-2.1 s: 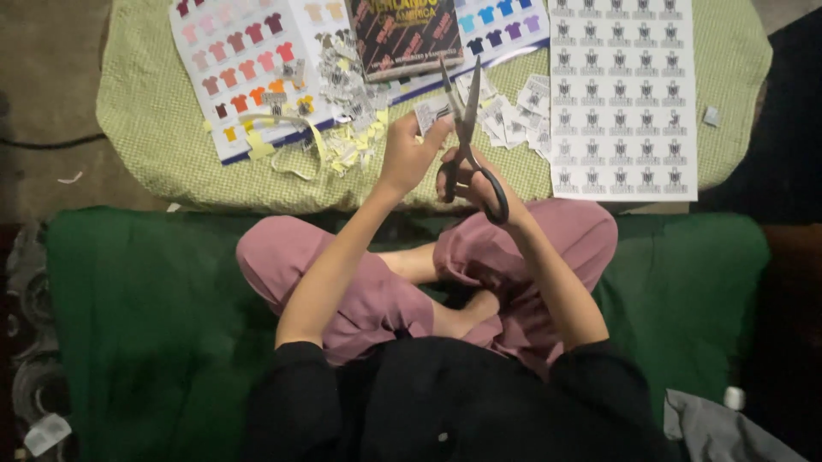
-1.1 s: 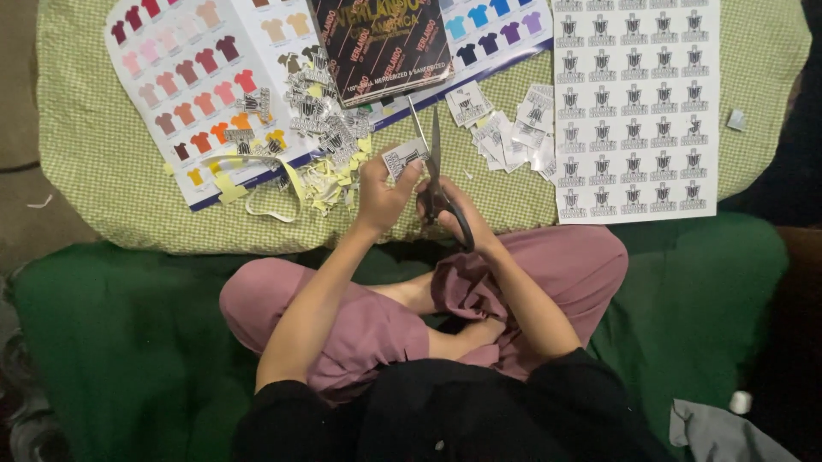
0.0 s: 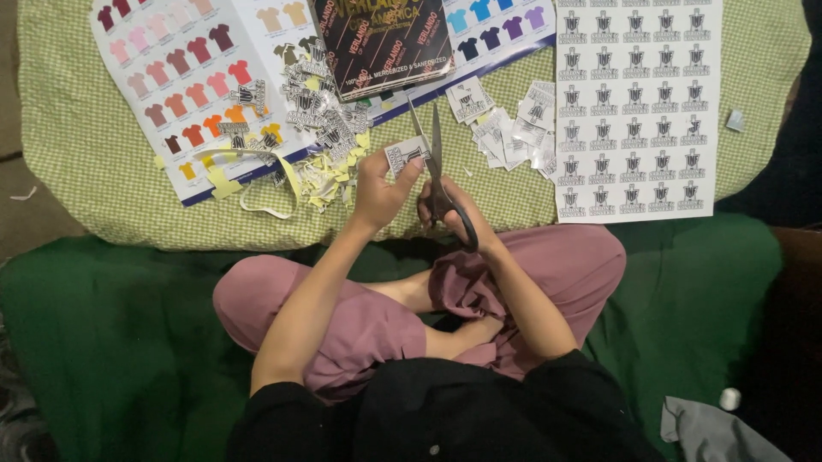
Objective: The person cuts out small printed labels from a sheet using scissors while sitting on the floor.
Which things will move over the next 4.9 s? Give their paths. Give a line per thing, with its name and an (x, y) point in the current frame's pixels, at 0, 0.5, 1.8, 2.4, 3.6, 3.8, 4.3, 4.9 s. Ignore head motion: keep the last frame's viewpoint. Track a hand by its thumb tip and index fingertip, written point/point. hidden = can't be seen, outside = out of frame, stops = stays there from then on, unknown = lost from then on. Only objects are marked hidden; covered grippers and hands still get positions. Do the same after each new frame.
black-handled scissors: (435, 175) (434, 174) (433, 176) (432, 181) (430, 182) (428, 183) (425, 187) (423, 189)
left hand: (417, 159)/(419, 164) (419, 158)/(414, 166) (416, 158)/(416, 163) (411, 151)/(412, 157) (406, 152)/(406, 163) (402, 150)/(403, 165) (397, 152)/(392, 170) (396, 150)/(386, 173)
right hand: (454, 218)/(420, 197) (454, 217)/(419, 200) (452, 214)/(420, 199) (456, 221)/(417, 200) (452, 222)/(417, 206) (450, 224)/(416, 208) (447, 229)/(415, 213) (440, 233)/(413, 217)

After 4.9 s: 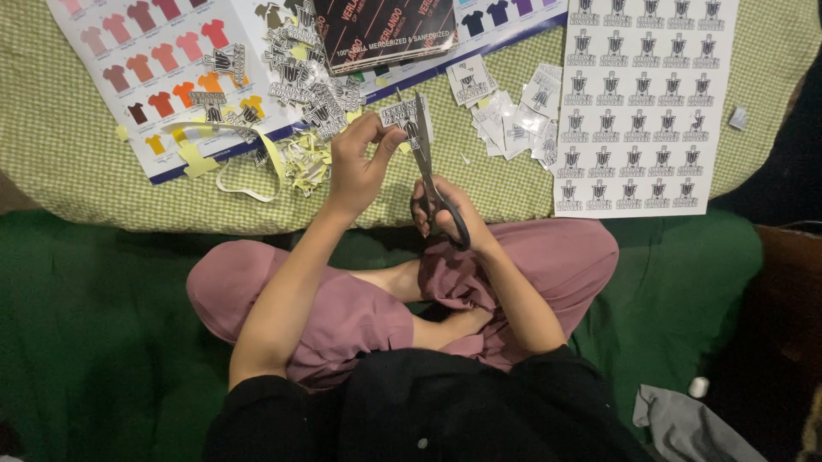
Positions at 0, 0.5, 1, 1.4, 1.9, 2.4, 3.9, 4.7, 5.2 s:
black-handled scissors: (426, 168) (424, 169) (435, 168) (433, 170) (431, 163) (431, 165) (471, 156) (440, 173) (440, 174)
small printed label: (407, 124) (407, 124) (414, 139) (411, 138) (412, 142) (413, 143) (425, 125) (427, 131) (428, 133)
left hand: (402, 126)/(389, 150) (402, 128)/(389, 148) (425, 145)/(422, 144) (422, 142)/(421, 146) (421, 146)/(422, 153) (423, 145)/(422, 162) (418, 133)/(415, 149) (426, 142)/(415, 157) (427, 144)/(417, 159)
right hand: (444, 218)/(413, 197) (441, 219)/(413, 198) (462, 212)/(416, 188) (462, 216)/(414, 192) (453, 211)/(412, 189) (439, 215)/(406, 189) (450, 191)/(446, 159) (437, 227)/(424, 197) (437, 225)/(424, 196)

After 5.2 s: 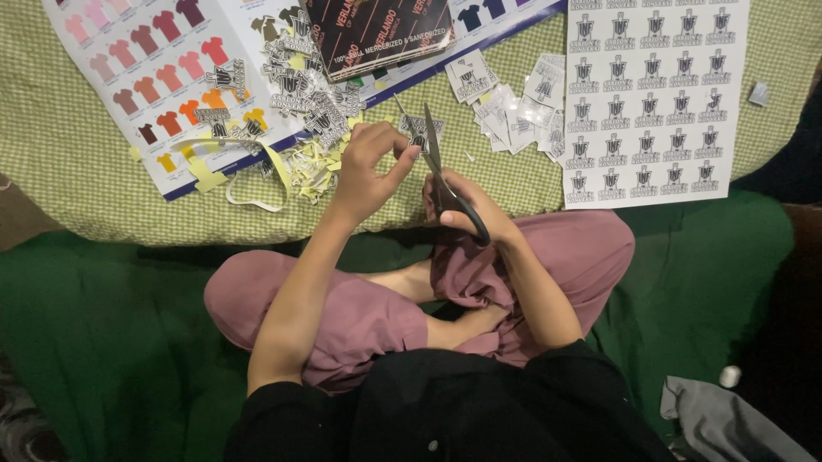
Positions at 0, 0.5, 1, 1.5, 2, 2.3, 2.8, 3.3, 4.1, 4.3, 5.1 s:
small printed label: (419, 132) (418, 133) (418, 135) (415, 133) (414, 134) (415, 134) (419, 137) (416, 141) (411, 149) stops
right hand: (436, 224)/(423, 195) (438, 220)/(425, 198) (441, 217)/(427, 199) (447, 212)/(424, 195) (445, 210)/(424, 194) (444, 209)/(424, 193) (451, 211)/(423, 190) (453, 213)/(422, 191) (459, 221)/(417, 194) (456, 223)/(415, 194) (448, 219)/(418, 196)

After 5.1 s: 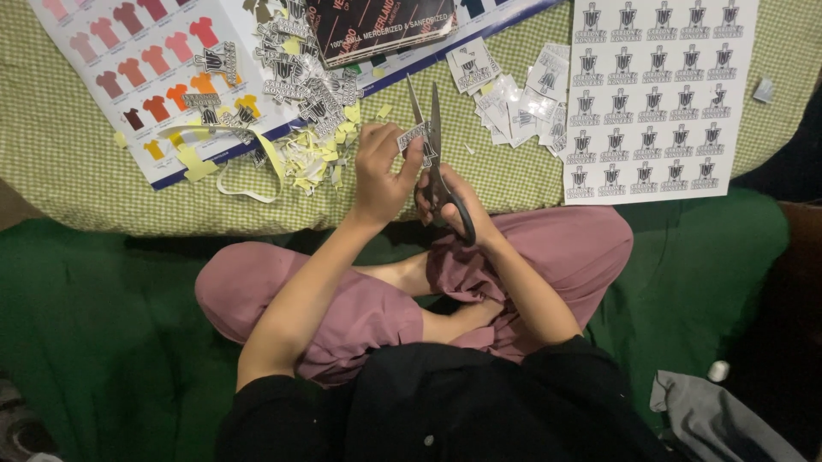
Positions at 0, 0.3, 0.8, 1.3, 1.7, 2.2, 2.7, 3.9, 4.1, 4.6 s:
small printed label: (415, 141) (415, 142) (423, 145) (421, 148) (421, 153) (420, 155) (418, 158) (427, 150) stops
right hand: (451, 212)/(419, 187) (450, 213)/(419, 186) (451, 212)/(419, 186) (466, 215)/(418, 189) (463, 216)/(419, 193) (460, 217)/(419, 193) (461, 218)/(419, 194) stops

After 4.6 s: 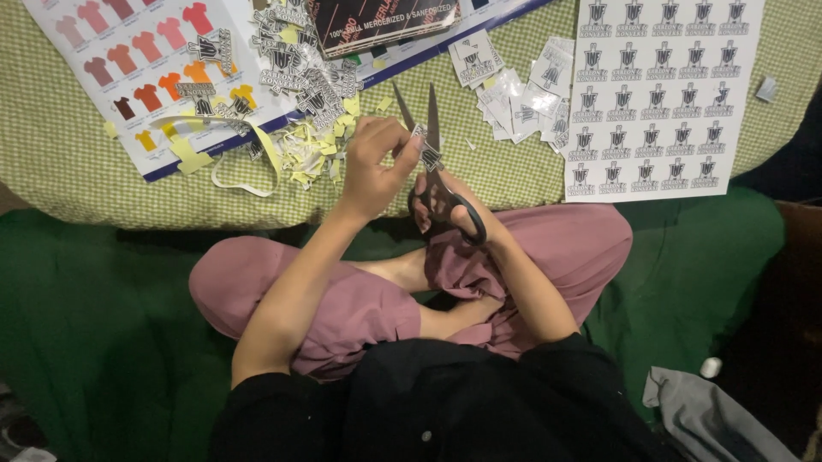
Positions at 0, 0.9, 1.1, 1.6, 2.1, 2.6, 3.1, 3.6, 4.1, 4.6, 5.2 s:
black-handled scissors: (432, 166) (426, 170) (426, 170) (433, 163) (437, 162) (436, 159) (494, 140) (496, 139) (432, 166) stops
small printed label: (424, 148) (414, 155) (414, 155) (429, 148) (432, 151) (433, 150) (441, 155) (444, 157) (407, 150) (413, 154) (416, 157)
left hand: (421, 132)/(409, 158) (412, 132)/(397, 158) (411, 131)/(398, 158) (430, 143)/(410, 163) (430, 142)/(412, 170) (428, 142)/(415, 170) (436, 148)/(426, 160) (439, 151)/(434, 164) (412, 127)/(409, 140) (417, 133)/(413, 144) (419, 135)/(417, 148)
right hand: (467, 215)/(411, 186) (455, 216)/(416, 195) (455, 217)/(417, 194) (458, 220)/(410, 180) (464, 215)/(417, 177) (449, 213)/(418, 182) (450, 176)/(471, 153) (449, 171)/(475, 148) (426, 226)/(412, 177) (432, 231)/(414, 190) (444, 230)/(415, 186)

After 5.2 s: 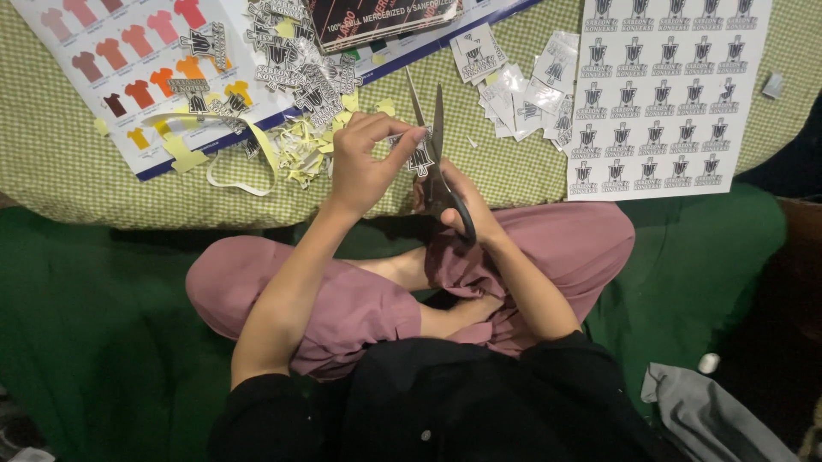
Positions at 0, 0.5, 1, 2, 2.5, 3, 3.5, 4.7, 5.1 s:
small printed label: (417, 151) (437, 150) (438, 152) (434, 152) (426, 154) (427, 156) (429, 156) (421, 157) (406, 148)
left hand: (421, 128)/(418, 142) (432, 137)/(427, 151) (434, 137)/(429, 155) (427, 133)/(424, 146) (422, 133)/(416, 147) (425, 136)/(416, 153) (426, 140)/(420, 155) (418, 139)/(411, 149) (412, 128)/(409, 131)
right hand: (445, 225)/(416, 180) (471, 220)/(419, 173) (474, 217)/(422, 171) (471, 218)/(423, 179) (466, 219)/(422, 184) (480, 222)/(419, 181) (477, 214)/(422, 181) (466, 220)/(418, 184) (459, 221)/(414, 187)

